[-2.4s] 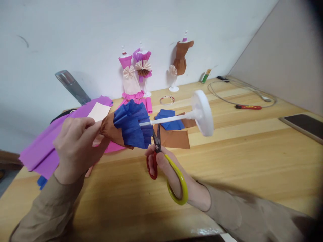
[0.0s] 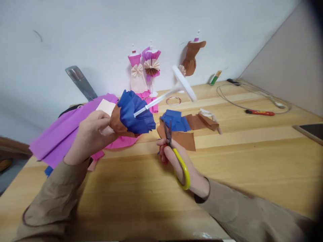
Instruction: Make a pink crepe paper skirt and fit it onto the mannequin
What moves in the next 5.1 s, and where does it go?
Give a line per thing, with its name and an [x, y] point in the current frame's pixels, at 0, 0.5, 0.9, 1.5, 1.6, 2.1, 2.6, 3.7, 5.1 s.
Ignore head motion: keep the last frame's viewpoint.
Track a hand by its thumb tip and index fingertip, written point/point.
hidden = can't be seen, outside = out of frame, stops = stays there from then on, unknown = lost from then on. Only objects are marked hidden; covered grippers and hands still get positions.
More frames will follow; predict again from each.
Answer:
scissors with yellow and red handles: [173, 154] [178, 138] [172, 133] [172, 133] [171, 133] [171, 133] [171, 132] [171, 133] [173, 134]
right hand: [162, 147]/[158, 146] [160, 145]/[162, 122] [156, 145]/[163, 123] [155, 140]/[165, 126] [155, 139]/[165, 127] [155, 139]/[164, 127] [156, 141]/[166, 128] [156, 139]/[164, 127] [157, 147]/[163, 127]

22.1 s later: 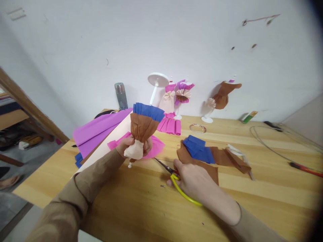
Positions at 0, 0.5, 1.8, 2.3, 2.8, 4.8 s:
small mannequin with brown and blue paper skirt: [144, 124] [159, 126] [173, 119] [174, 120] stops
scissors with yellow and red handles: [175, 177] [173, 190] [174, 190] [174, 190] [178, 180] [203, 168]
left hand: [132, 142]/[138, 149] [149, 136]/[144, 134] [189, 98]/[185, 101] unknown
right hand: [172, 179]/[176, 174] [170, 193]/[171, 181] [166, 189]/[166, 178] [165, 190]/[165, 178] [176, 178]/[172, 170] [195, 167]/[195, 164]

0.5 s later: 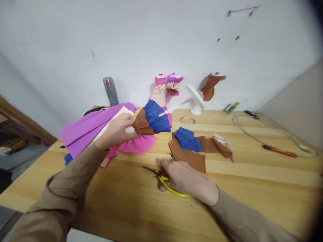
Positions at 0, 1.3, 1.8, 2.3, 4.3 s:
small mannequin with brown and blue paper skirt: [149, 120] [163, 112] [164, 113] stops
scissors with yellow and red handles: [164, 179] [165, 179] [165, 179] [168, 170] [192, 156]
left hand: [139, 130]/[135, 128] [178, 91]/[174, 93] unknown
right hand: [162, 182]/[163, 172] [158, 179]/[158, 169] [158, 180]/[158, 169] [168, 168]/[163, 161] [185, 156]/[185, 153]

